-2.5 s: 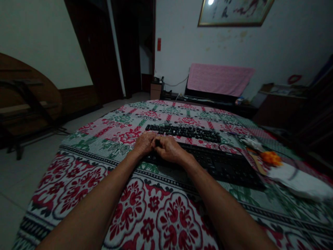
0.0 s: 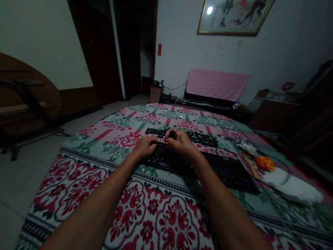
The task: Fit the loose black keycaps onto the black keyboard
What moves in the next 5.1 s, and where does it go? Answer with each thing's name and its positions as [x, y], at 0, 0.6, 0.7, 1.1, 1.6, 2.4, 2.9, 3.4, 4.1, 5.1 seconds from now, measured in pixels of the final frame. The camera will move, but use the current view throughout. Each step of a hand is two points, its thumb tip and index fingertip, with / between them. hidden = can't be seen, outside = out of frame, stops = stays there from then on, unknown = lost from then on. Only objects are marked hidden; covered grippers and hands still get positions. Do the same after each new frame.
black keycap: [167, 138] [163, 143] [164, 142] [152, 137] [152, 134] [156, 135] [155, 135] hidden hidden hidden
left hand: [154, 145]/[159, 143] [162, 148]/[167, 147] [161, 146]/[166, 145] [150, 139]/[154, 137] [151, 137]/[154, 132] [155, 138]/[157, 135] [154, 134]/[155, 133] [147, 140]/[147, 140] [147, 141]/[149, 140] [148, 141]/[150, 139]
right hand: [167, 139]/[165, 137] [166, 141]/[164, 139] [166, 140]/[164, 139] [168, 134]/[168, 133] [179, 137]/[176, 136] [179, 138]/[175, 137] [178, 138]/[174, 137] [174, 138]/[171, 137] [168, 150]/[166, 148] [165, 154]/[161, 154]

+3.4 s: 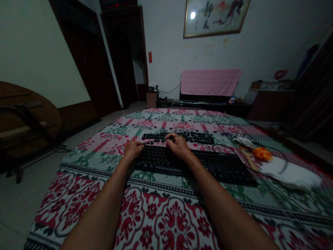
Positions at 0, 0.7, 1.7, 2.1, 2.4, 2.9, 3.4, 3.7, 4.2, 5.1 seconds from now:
left hand: [143, 146]/[144, 146] [144, 147]/[145, 146] [145, 147]/[146, 145] [152, 152]/[156, 148] [153, 166]/[159, 155] [152, 170]/[159, 158] stops
right hand: [168, 141]/[165, 140] [163, 153]/[161, 151] [160, 158]/[156, 158] [160, 156]/[157, 157] [162, 154]/[159, 154] [159, 156]/[156, 156] [159, 157]/[156, 158] [158, 158]/[156, 158] [158, 156]/[156, 158] [156, 158]/[153, 159]

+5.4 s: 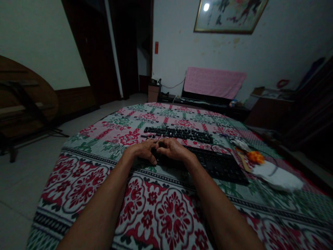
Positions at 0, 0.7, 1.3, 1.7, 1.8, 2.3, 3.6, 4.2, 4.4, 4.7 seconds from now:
thin black prying tool: [148, 137] [148, 137] [148, 137] [148, 137] [148, 137] [150, 138] [152, 137] [155, 135] [151, 137] [147, 132]
black keycap: hidden hidden hidden hidden hidden hidden [159, 145] [168, 143] [170, 145] [173, 145]
left hand: [154, 164]/[158, 155] [162, 154]/[159, 154] [164, 153]/[162, 153] [165, 154]/[162, 154] [165, 154]/[162, 154] [163, 150]/[159, 153] [159, 143]/[158, 142] [169, 142]/[167, 138] [171, 142]/[169, 139] [158, 136]/[156, 133]
right hand: [160, 151]/[157, 152] [163, 154]/[161, 143] [167, 173]/[167, 146] unknown

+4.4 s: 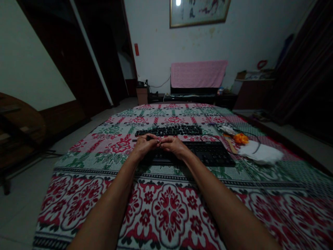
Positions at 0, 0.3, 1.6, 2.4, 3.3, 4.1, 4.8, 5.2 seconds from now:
thin black prying tool: [142, 140] [137, 135] [131, 136] [134, 137] [143, 141] stops
black keycap: [159, 144] [163, 143] [148, 137] [149, 136] hidden hidden hidden hidden
left hand: [159, 141]/[157, 139] [147, 138]/[145, 135] [139, 138]/[137, 135] [141, 140]/[139, 136] [154, 152]/[155, 147] [160, 151]/[157, 150] [158, 147]/[155, 148] [148, 147]/[148, 147]
right hand: [160, 146]/[160, 143] [163, 145]/[162, 141] [149, 139]/[148, 139] [150, 133]/[150, 136] [168, 148]/[168, 146] [168, 149]/[168, 146] [171, 170]/[166, 144] [162, 168]/[159, 144]

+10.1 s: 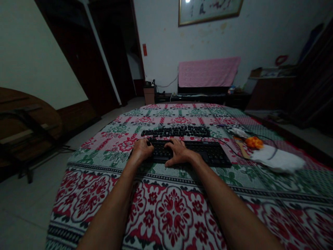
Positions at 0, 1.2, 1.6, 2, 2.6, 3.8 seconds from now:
thin black prying tool: [148, 142] [144, 139] [148, 138] [149, 139] [134, 135] [134, 135]
black keycap: hidden hidden [158, 147] [160, 145] [157, 136] [158, 136]
left hand: [151, 148]/[151, 148] [149, 144]/[148, 143] [154, 143]/[154, 143] [158, 140]/[155, 140] [143, 135]/[141, 135] [144, 135]/[142, 136]
right hand: [166, 167]/[165, 148] [166, 168]/[165, 148] [159, 153]/[158, 147] [161, 149]/[160, 149] [158, 137]/[158, 136] [159, 137]/[157, 138]

